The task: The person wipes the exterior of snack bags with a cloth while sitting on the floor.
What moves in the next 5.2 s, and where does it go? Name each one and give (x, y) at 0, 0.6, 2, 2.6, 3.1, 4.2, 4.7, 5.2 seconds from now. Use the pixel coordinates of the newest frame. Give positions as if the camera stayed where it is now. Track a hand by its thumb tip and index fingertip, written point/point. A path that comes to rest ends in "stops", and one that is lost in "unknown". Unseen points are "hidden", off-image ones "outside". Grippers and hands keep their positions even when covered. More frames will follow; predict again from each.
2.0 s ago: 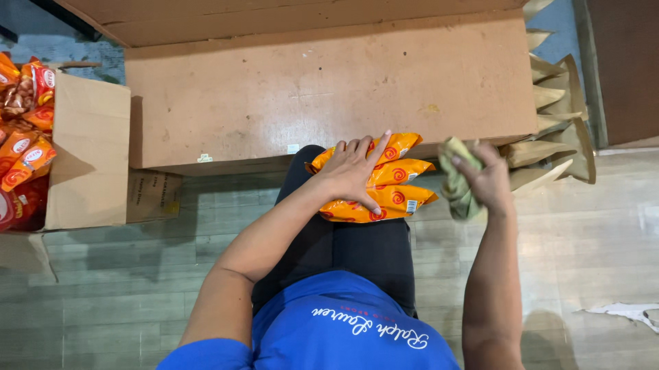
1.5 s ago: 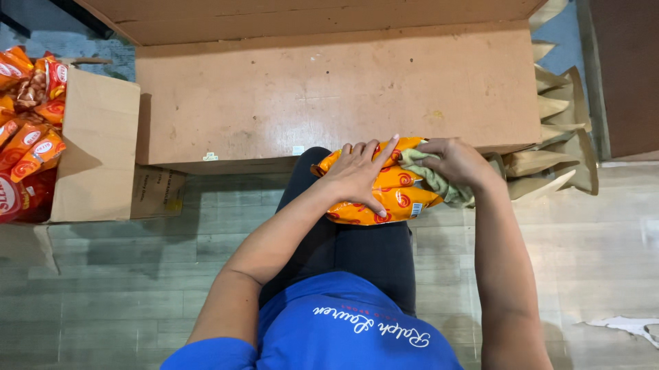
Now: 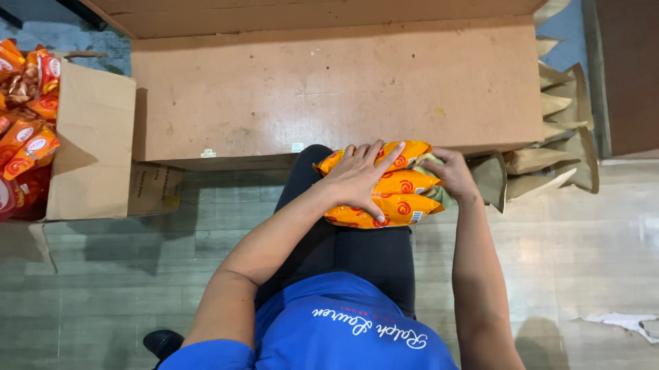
bunch of orange snack bags: (379, 185) (383, 188) (390, 216) (402, 215) (402, 165) (390, 161) (390, 158) (398, 167)
light green cloth: (433, 180) (437, 179) (403, 159) (433, 182) (459, 180) (426, 160) (415, 195) (429, 188)
left hand: (387, 230)/(404, 149) (389, 232)/(408, 153) (414, 242)/(430, 207) (375, 255)/(364, 247) (361, 156)/(351, 119) (389, 154)/(366, 124) (383, 151)/(364, 126) (396, 165)/(380, 133)
right hand: (413, 171)/(412, 165) (418, 165)/(420, 164) (377, 171)/(368, 161) (401, 181)/(393, 170) (457, 168)/(460, 154) (414, 165)/(427, 155) (398, 204)/(405, 193) (432, 162)/(432, 163)

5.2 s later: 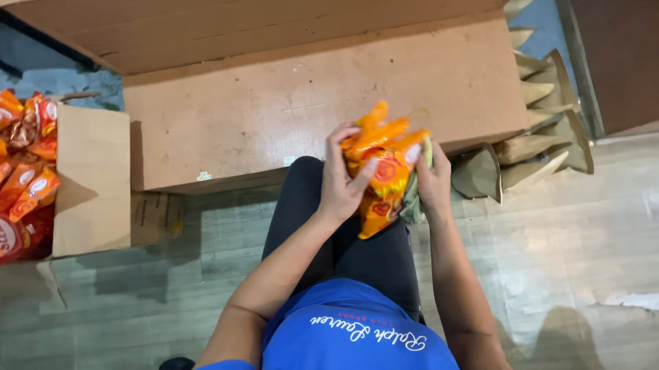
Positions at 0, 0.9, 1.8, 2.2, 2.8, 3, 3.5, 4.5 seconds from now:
bunch of orange snack bags: (381, 168) (368, 171) (389, 185) (404, 187) (395, 188) (393, 187) (374, 181) (369, 189)
light green cloth: (416, 185) (400, 172) (417, 191) (429, 185) (426, 181) (422, 174) (406, 167) (404, 152)
left hand: (375, 165)/(357, 137) (387, 202)/(369, 129) (393, 231)/(397, 178) (402, 233)/(412, 189) (401, 238)/(407, 192) (399, 235)/(402, 191) (387, 223)/(382, 179) (388, 234)/(385, 195)
right hand: (416, 159)/(415, 160) (396, 167)/(399, 159) (417, 182)/(422, 174) (425, 180)/(431, 173) (421, 176)/(427, 168) (419, 164)/(425, 159) (400, 156)/(403, 151) (398, 147)/(403, 138)

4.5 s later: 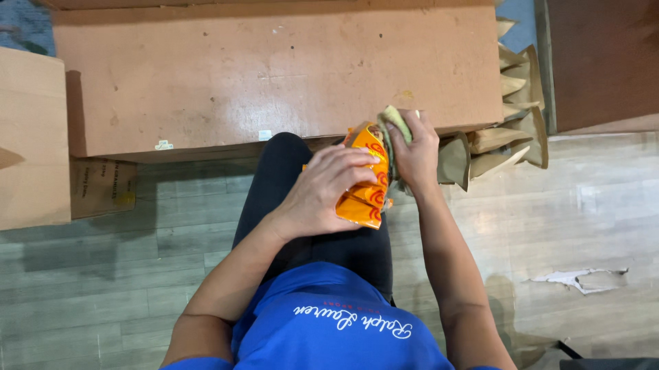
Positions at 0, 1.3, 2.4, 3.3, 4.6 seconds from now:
bunch of orange snack bags: (362, 177) (376, 197) (382, 217) (380, 205) (345, 167)
light green cloth: (393, 137) (401, 167) (374, 162) (416, 154) (402, 174)
left hand: (378, 224)/(380, 185) (403, 253)/(413, 227) (411, 257)/(419, 254) (399, 256)/(414, 252) (344, 201)/(323, 155)
right hand: (388, 131)/(394, 122) (390, 179)/(386, 169) (364, 177)/(348, 169) (387, 158)/(383, 156) (393, 165)/(402, 159)

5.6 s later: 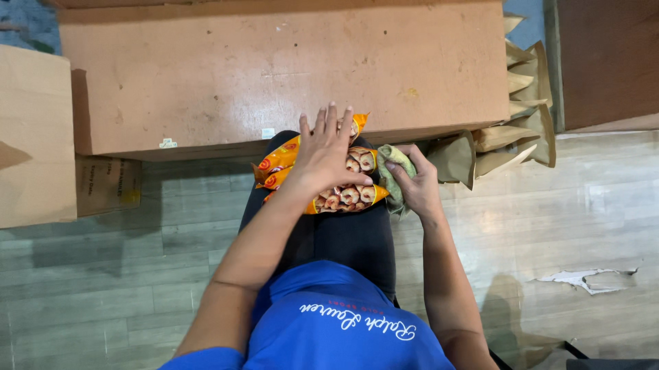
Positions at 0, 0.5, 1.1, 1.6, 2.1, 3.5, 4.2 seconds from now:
bunch of orange snack bags: (327, 173) (325, 170) (326, 171) (330, 186) (331, 188) (326, 164) (320, 146)
light green cloth: (394, 175) (409, 168) (392, 179) (400, 170) (392, 174) (387, 185) (382, 181)
left hand: (374, 191)/(351, 115) (374, 174)/(365, 125) (377, 171)/(371, 132) (379, 202)/(388, 166) (378, 205)/(391, 167) (396, 198)/(392, 149) (385, 151)/(376, 125)
right hand: (386, 168)/(389, 159) (413, 163)/(422, 154) (387, 176)/(387, 164) (399, 151)/(395, 147) (384, 155)/(380, 155) (366, 171)/(376, 157) (388, 160)/(393, 153)

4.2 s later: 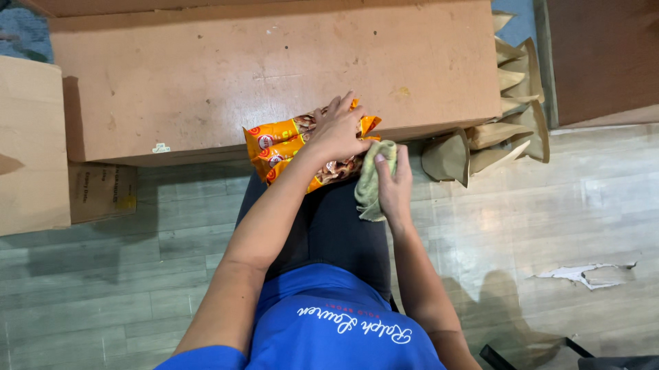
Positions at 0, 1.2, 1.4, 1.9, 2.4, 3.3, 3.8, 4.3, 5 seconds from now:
light green cloth: (374, 180) (364, 166) (373, 171) (392, 190) (381, 164) (401, 180) (366, 179) (319, 206) (371, 141)
left hand: (376, 150)/(366, 124) (374, 124)/(356, 112) (374, 126)/(356, 112) (394, 132)/(384, 135) (382, 125)/(380, 136) (380, 125)/(377, 135) (378, 117)/(369, 137) (374, 115)/(370, 136) (389, 115)/(388, 123)
right hand: (379, 158)/(384, 152) (363, 150)/(371, 143) (366, 140)/(371, 140) (390, 160)/(395, 153) (366, 157)/(375, 142) (404, 176)/(414, 157) (349, 181)/(353, 157) (293, 224)/(283, 211) (361, 151)/(364, 130)

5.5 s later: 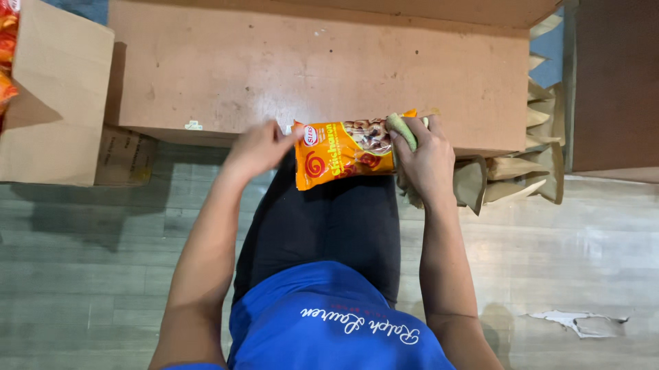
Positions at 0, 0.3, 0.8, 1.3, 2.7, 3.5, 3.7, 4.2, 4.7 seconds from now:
bunch of orange snack bags: (352, 150) (368, 149) (382, 163) (380, 160) (360, 159) (360, 169) (361, 169) (360, 173) (365, 170)
light green cloth: (404, 149) (419, 160) (385, 154) (427, 166) (411, 167) (370, 139) (375, 129) (345, 140) (354, 135)
left hand: (308, 135)/(283, 150) (320, 138)/(326, 143) (373, 163)/(378, 171) (354, 158)/(359, 175) (315, 152)/(329, 152) (313, 162)/(315, 160) (310, 170)/(309, 170) (311, 173)/(309, 171) (335, 155)/(312, 158)
right hand: (395, 141)/(399, 129) (413, 140)/(418, 130) (374, 154)/(383, 137) (431, 145)/(437, 132) (399, 162)/(400, 145) (341, 156)/(330, 141) (306, 157)/(308, 161) (380, 101)/(369, 76) (389, 142)/(395, 111)

